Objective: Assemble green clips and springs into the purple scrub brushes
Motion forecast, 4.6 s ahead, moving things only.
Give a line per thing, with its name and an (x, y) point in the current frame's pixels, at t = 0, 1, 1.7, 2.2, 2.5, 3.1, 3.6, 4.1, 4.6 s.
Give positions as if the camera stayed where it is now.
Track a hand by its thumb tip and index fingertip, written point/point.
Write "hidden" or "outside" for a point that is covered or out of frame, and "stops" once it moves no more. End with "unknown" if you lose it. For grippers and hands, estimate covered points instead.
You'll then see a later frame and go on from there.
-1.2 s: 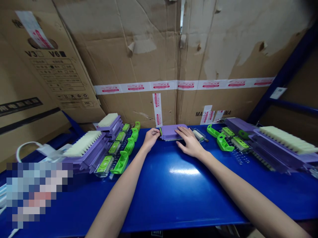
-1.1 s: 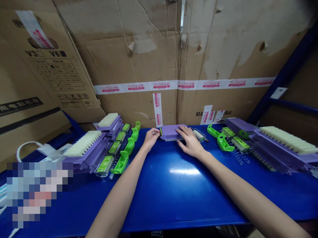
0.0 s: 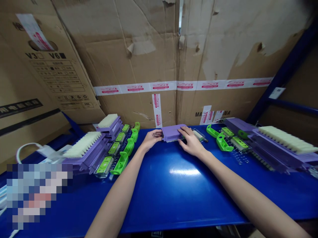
purple scrub brush with green fittings: (174, 132) (174, 132) (175, 132) (171, 130) (175, 131) (178, 132) (173, 129) (168, 126) (169, 127)
small green insert with white bristles: (198, 136) hidden (192, 135) (193, 136) (195, 137) hidden hidden (180, 138) (181, 136)
clear plastic cap: (200, 132) hidden hidden (189, 132) (188, 132) (193, 132) (195, 134) stops
left hand: (165, 139)/(164, 132) (160, 134)/(160, 126) (161, 134)/(160, 137) (159, 133)/(156, 137) (168, 138)/(166, 142) (171, 140)/(173, 133) (170, 138)/(169, 137) (171, 140)/(171, 136) (170, 141)/(177, 134)
right hand: (179, 139)/(177, 130) (189, 132)/(187, 126) (191, 136)/(192, 130) (193, 129)/(192, 130) (192, 126)/(190, 129) (190, 133)/(195, 131) (177, 138)/(178, 131) (177, 136)/(176, 128) (180, 132)/(179, 130)

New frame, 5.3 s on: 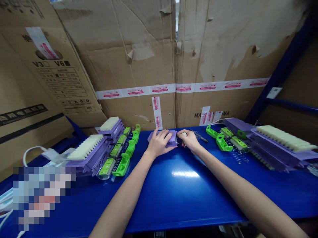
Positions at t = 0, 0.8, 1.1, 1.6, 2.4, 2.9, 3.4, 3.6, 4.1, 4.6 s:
small green insert with white bristles: (183, 136) (181, 138) (181, 139) (180, 138) stops
left hand: (175, 147)/(174, 134) (174, 145)/(172, 132) (178, 149)/(172, 132) (177, 146)/(171, 130) (174, 145)/(168, 130) (174, 145)/(169, 130) (172, 143)/(169, 129) (170, 141)/(170, 130) (170, 142)/(172, 132) (172, 142)/(173, 130)
right hand: (176, 134)/(177, 135) (181, 131)/(179, 130) (179, 132)/(179, 132) (180, 131)/(179, 131) (177, 136)/(178, 126) (177, 137)/(177, 128) (177, 134)/(176, 128) (181, 131)/(173, 133) stops

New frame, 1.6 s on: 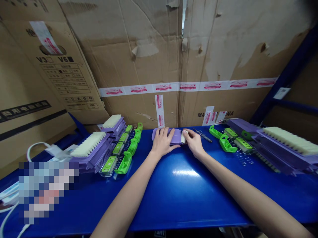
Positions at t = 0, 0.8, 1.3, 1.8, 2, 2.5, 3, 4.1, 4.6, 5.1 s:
purple scrub brush with green fittings: (166, 136) (164, 137) (165, 137) (164, 136) (166, 137) (166, 137) (166, 136) (159, 134) (161, 136) (166, 138)
small green insert with white bristles: (183, 138) (181, 136) (182, 136) (180, 137) (182, 139) (181, 140) (181, 138) (173, 132) (176, 134) (181, 137)
clear plastic cap: (199, 133) (199, 133) (199, 133) (199, 133) (199, 133) (199, 133) (199, 133) (190, 135) (183, 137) (187, 136)
left hand: (180, 146)/(174, 129) (177, 144)/(171, 129) (177, 145)/(172, 129) (175, 142)/(171, 128) (173, 140)/(173, 129) (172, 141)/(175, 131) (174, 141)/(176, 129) (169, 138)/(166, 125) (171, 140)/(169, 126) (176, 143)/(175, 129)
right hand: (183, 131)/(181, 130) (180, 136)/(181, 126) (180, 136)/(180, 127) (181, 134)/(179, 127) (184, 130)/(176, 132) (183, 131)/(177, 134) (182, 130)/(177, 133) (181, 140)/(179, 138) (185, 141)/(184, 131) (186, 134)/(185, 129)

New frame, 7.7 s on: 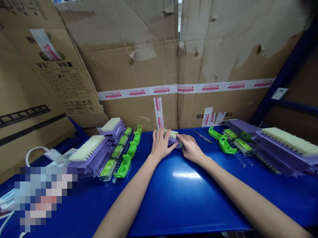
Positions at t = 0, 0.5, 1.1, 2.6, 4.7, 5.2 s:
purple scrub brush with green fittings: (168, 138) (167, 137) (165, 138) (182, 145) (240, 121) (240, 123)
left hand: (177, 143)/(170, 130) (177, 144)/(170, 131) (176, 142)/(167, 131) (168, 138)/(169, 135) (165, 140)/(162, 141) (165, 140)/(162, 141)
right hand: (185, 147)/(176, 135) (186, 148)/(176, 136) (183, 142)/(178, 135) (180, 138)/(180, 132) (240, 118)/(245, 108) (240, 119)/(245, 110)

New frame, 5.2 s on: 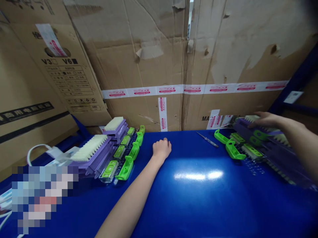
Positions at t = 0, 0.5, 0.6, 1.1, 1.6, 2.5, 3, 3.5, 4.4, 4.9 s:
purple scrub brush with green fittings: (254, 128) (260, 130) stops
purple scrub brush with white bristles: (286, 145) (286, 145) (286, 145) (286, 145) (286, 145) (286, 145) (286, 145) (286, 145) (286, 145) (301, 152)
left hand: (169, 142)/(165, 143) (169, 142)/(166, 143) (169, 142)/(166, 143) (169, 142)/(165, 142) (175, 144)/(172, 147) (174, 143)/(171, 145) (165, 141)/(162, 142) stops

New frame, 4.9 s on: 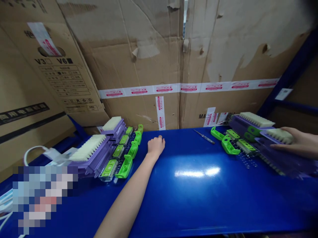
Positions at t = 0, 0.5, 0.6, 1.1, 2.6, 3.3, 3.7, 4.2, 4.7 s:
purple scrub brush with white bristles: (288, 144) (252, 135) (240, 132) (187, 143) (178, 137) (174, 135) stops
left hand: (163, 139)/(160, 140) (163, 139)/(160, 140) (163, 139)/(160, 139) (163, 139)/(161, 139) (176, 142)/(175, 136) (179, 144)/(176, 136) (178, 144)/(175, 133) (178, 145)/(175, 134) (181, 146)/(177, 137)

